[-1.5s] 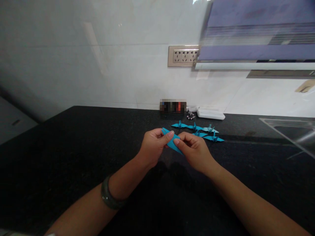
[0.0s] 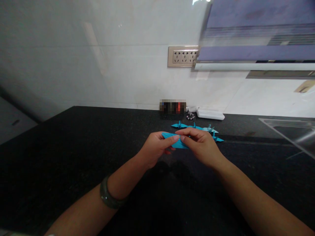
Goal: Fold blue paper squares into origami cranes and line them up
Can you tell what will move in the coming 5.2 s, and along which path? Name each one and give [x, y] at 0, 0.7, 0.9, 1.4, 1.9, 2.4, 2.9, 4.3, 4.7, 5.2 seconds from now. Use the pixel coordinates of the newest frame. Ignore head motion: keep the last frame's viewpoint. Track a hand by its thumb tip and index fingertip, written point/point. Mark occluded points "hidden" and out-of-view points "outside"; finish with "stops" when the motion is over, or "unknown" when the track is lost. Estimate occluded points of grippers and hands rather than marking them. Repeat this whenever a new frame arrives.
folded blue origami paper: [176, 141] [173, 136] [174, 136] [174, 136] [175, 137] [177, 136] [179, 136] [176, 137] [175, 137] [178, 131]
left hand: [178, 137]/[178, 141] [173, 131]/[174, 134] [173, 131]/[174, 134] [175, 132]/[176, 137] [176, 132]/[177, 138] [181, 140]/[178, 141] [179, 139]/[180, 142] [177, 134]/[174, 140] [174, 136]/[173, 142] [177, 133]/[174, 136]
right hand: [180, 137]/[176, 135] [177, 144]/[174, 142] [178, 143]/[175, 143] [180, 140]/[176, 142] [179, 139]/[179, 137] [180, 137]/[180, 130] [183, 137]/[183, 128] [179, 135]/[179, 139] [175, 139]/[179, 149] [178, 137]/[177, 139]

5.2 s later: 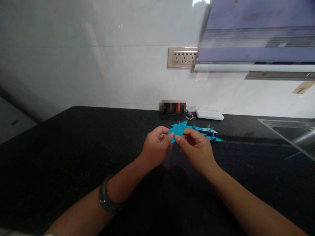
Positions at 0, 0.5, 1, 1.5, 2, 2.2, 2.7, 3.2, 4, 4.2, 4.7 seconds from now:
folded blue origami paper: [177, 132] [178, 136] [176, 134] [176, 136] [176, 137] [176, 137] [176, 137] [178, 135] [177, 138] [178, 140] [179, 143]
left hand: [177, 134]/[174, 137] [178, 137]/[174, 149] [176, 136]/[173, 139] [176, 136]/[173, 134] [178, 140]/[175, 137] [176, 138]/[173, 139] [178, 140]/[175, 139] [172, 129]/[175, 136] [178, 137]/[175, 133] [179, 140]/[176, 137] [179, 141]/[177, 139]
right hand: [178, 137]/[177, 140] [177, 137]/[178, 139] [180, 136]/[179, 137] [179, 138]/[179, 136] [180, 135]/[179, 137] [181, 137]/[179, 133] [180, 139]/[176, 134] [185, 138]/[181, 139] [180, 137]/[180, 134] [180, 138]/[179, 135] [183, 141]/[181, 141]

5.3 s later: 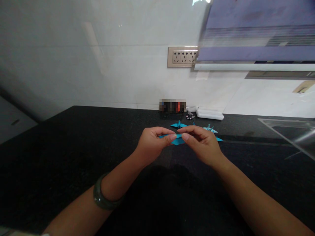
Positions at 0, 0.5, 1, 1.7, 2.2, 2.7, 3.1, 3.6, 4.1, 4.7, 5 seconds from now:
left hand: [178, 137]/[176, 136] [179, 138]/[177, 135] [176, 136]/[176, 136] [176, 137]/[173, 139] [174, 136]/[172, 138] [173, 134]/[170, 136] [173, 132]/[169, 131] [174, 132]/[170, 131] [176, 134]/[171, 133] [174, 134]/[170, 131] [174, 135]/[171, 134]
right hand: [181, 137]/[178, 133] [179, 137]/[177, 136] [179, 138]/[177, 137] [179, 138]/[179, 140] [182, 136]/[178, 140] [184, 132]/[182, 138] [179, 139]/[180, 132] [179, 142]/[175, 141] [178, 139]/[176, 141] [180, 141]/[177, 138] [179, 143]/[175, 139]

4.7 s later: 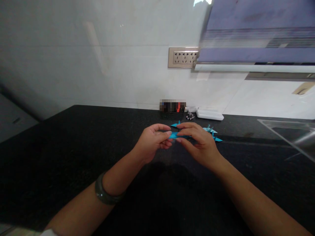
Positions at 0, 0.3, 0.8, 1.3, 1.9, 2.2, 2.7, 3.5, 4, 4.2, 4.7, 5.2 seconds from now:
folded blue origami paper: [174, 136] [176, 137] [178, 133] [179, 136] [180, 142] [179, 144] [177, 149] [177, 152] [173, 150] [175, 153] [179, 153] [175, 158]
left hand: [174, 133]/[171, 130] [174, 134]/[171, 133] [178, 138]/[179, 133] [177, 136]/[180, 136] [179, 139]/[180, 144] [178, 141]/[179, 145] [175, 148]/[177, 150] [172, 158]/[176, 155] [169, 154]/[175, 154] [171, 155]/[176, 156] [170, 152]/[171, 153] [172, 158]/[175, 159]
right hand: [180, 140]/[177, 137] [178, 142]/[175, 138] [183, 136]/[180, 133] [185, 138]/[182, 137] [185, 141]/[182, 142] [184, 145]/[180, 146] [182, 150]/[177, 149] [184, 157]/[176, 153] [179, 158]/[172, 153] [184, 159]/[175, 155] [189, 156]/[183, 154] [179, 162]/[174, 160]

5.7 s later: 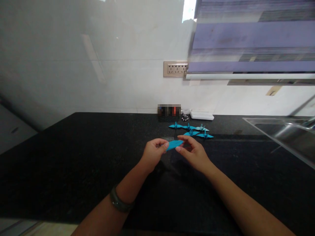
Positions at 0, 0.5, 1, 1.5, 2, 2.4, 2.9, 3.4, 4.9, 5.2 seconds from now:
folded blue origami paper: [173, 145] [173, 146] [174, 149] [175, 150] [175, 152] [175, 151] [178, 142] [175, 147] stops
left hand: [170, 144]/[169, 145] [172, 146]/[172, 148] [173, 149]/[173, 154] [177, 151]/[177, 149] [173, 148]/[174, 151] [170, 147]/[171, 149] [173, 145]/[168, 137] [174, 148]/[175, 150] stops
right hand: [179, 147]/[178, 139] [180, 148]/[178, 139] [180, 151]/[176, 149] [180, 150]/[178, 151] [178, 151]/[177, 152] [181, 147]/[184, 154] [180, 145]/[179, 149] [177, 148]/[178, 152] [178, 148]/[178, 148] [178, 149]/[178, 151]

